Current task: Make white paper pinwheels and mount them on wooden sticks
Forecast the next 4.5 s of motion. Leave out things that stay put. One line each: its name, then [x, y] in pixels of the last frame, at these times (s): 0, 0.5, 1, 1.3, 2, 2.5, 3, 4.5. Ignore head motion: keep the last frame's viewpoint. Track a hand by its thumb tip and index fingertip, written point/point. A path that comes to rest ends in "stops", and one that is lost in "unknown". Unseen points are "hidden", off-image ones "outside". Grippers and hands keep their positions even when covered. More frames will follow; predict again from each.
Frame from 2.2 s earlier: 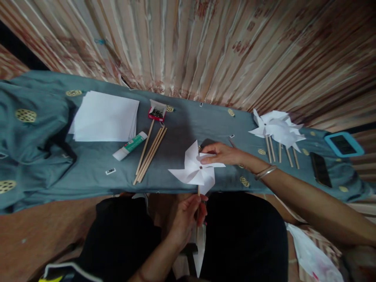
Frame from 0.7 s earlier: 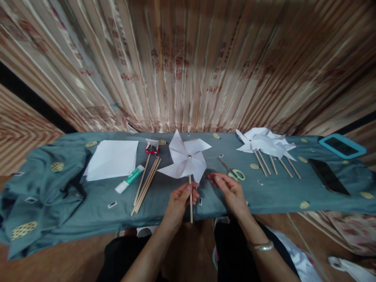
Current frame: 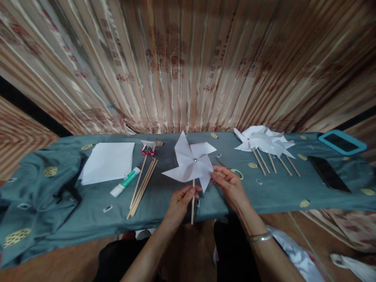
white paper pinwheel on a wooden stick: [195, 161] [191, 158] [187, 154] [189, 151] [198, 156] [197, 155] [202, 159] [257, 139]
left hand: [198, 186]/[201, 191] [195, 183]/[197, 191] [192, 180]/[196, 184] [195, 186]/[196, 182] [199, 191]/[201, 187] [198, 189]/[200, 185] [201, 193]/[202, 187] [197, 188]/[194, 177]
right hand: [211, 174]/[210, 169] [207, 177]/[204, 177] [187, 205]/[189, 211] [189, 200]/[190, 205] [210, 174]/[209, 167] [207, 183]/[205, 180] [223, 168]/[222, 170] [257, 166]/[260, 172]

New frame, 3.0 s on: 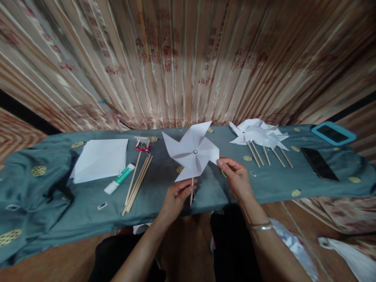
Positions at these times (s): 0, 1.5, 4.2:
white paper pinwheel on a wooden stick: [195, 153] [251, 132] [238, 138]
left hand: [196, 187]/[197, 181] [191, 182]/[189, 171] unknown
right hand: [217, 161]/[216, 163] [251, 159]/[254, 165] [112, 178]/[111, 164]

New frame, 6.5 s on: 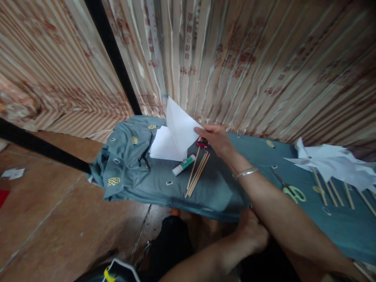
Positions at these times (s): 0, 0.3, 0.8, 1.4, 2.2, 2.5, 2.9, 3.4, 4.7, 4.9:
square white paper sheet: [180, 128] [221, 129] [266, 172] [248, 189] [248, 185] [247, 184] [246, 185] [246, 185] [251, 180] [255, 183]
right hand: [194, 129]/[195, 136] [248, 139]/[245, 145] [275, 195]/[266, 185] [264, 208]/[256, 197] [264, 194]/[262, 184] [263, 194]/[258, 186] [261, 194]/[257, 185] [256, 196]/[260, 182] [286, 190]/[265, 188] [281, 192]/[270, 184]

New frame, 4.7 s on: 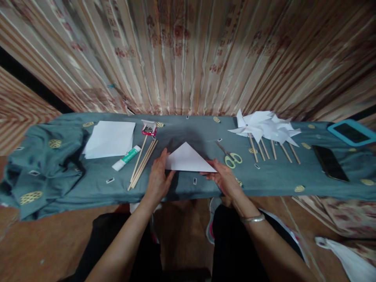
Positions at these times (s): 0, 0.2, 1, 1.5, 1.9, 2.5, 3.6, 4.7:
square white paper sheet: [188, 160] [190, 161] [191, 163] [188, 175] [189, 178] [187, 175] stops
left hand: [174, 169]/[168, 149] [179, 172]/[170, 148] [169, 174]/[180, 167] [180, 195]/[184, 183] [178, 189]/[187, 184] [178, 192]/[182, 181] [178, 188]/[180, 176] [191, 199]/[193, 179]
right hand: [212, 160]/[203, 164] [208, 163]/[205, 158] [215, 174]/[207, 165] [211, 185]/[203, 180] [211, 184]/[204, 170] [200, 177]/[198, 170] [195, 168]/[194, 161] [195, 168]/[194, 161]

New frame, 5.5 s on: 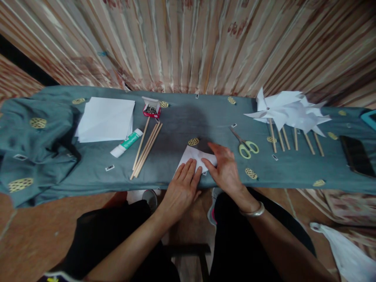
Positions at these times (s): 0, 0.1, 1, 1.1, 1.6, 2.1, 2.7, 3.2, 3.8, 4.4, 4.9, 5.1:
square white paper sheet: [194, 161] [195, 161] [195, 164] [195, 164] [195, 163] [195, 167] [194, 172] [207, 155] [202, 166] [213, 179] [196, 148] [196, 121]
left hand: [198, 188]/[201, 168] [197, 188]/[201, 168] [167, 198]/[175, 178] [168, 198]/[173, 178] [179, 187]/[175, 167] [173, 185]/[168, 173] [176, 189]/[174, 190] [174, 181]/[169, 178] [190, 173]/[193, 180] [198, 181]/[193, 171] [187, 156]/[183, 154] [184, 136]/[179, 133]
right hand: [203, 159]/[206, 145] [204, 162]/[209, 144] [229, 160]/[223, 147] [231, 161]/[223, 147] [218, 162]/[216, 151] [211, 170]/[210, 158] [212, 171]/[212, 167] [230, 157]/[231, 148] [227, 158]/[225, 151] [247, 137]/[240, 135] [245, 150]/[244, 145] [241, 145]/[241, 142]

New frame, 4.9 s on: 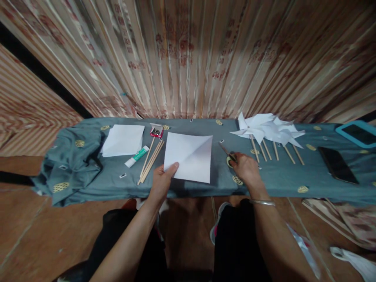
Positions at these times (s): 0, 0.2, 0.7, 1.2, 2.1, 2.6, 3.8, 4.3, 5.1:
square white paper sheet: [188, 157] [186, 138] [174, 130] [164, 129] [176, 134] [178, 135] [179, 135] [179, 135] [181, 138]
scissors with light green handles: [230, 157] [224, 153] [207, 163] [203, 166] [200, 168] stops
left hand: [181, 162]/[179, 163] [177, 148]/[175, 147] [164, 137]/[162, 137] [154, 137]/[152, 140] [167, 142]/[164, 143] [168, 142]/[164, 143] [170, 142]/[167, 142] [170, 143]/[167, 143] [173, 144]/[170, 145]
right hand: [232, 160]/[232, 157] [225, 156]/[226, 154] [208, 163]/[202, 163] [204, 167]/[197, 168] [199, 172]/[192, 170] [198, 173]/[192, 169] [198, 174]/[192, 170] stops

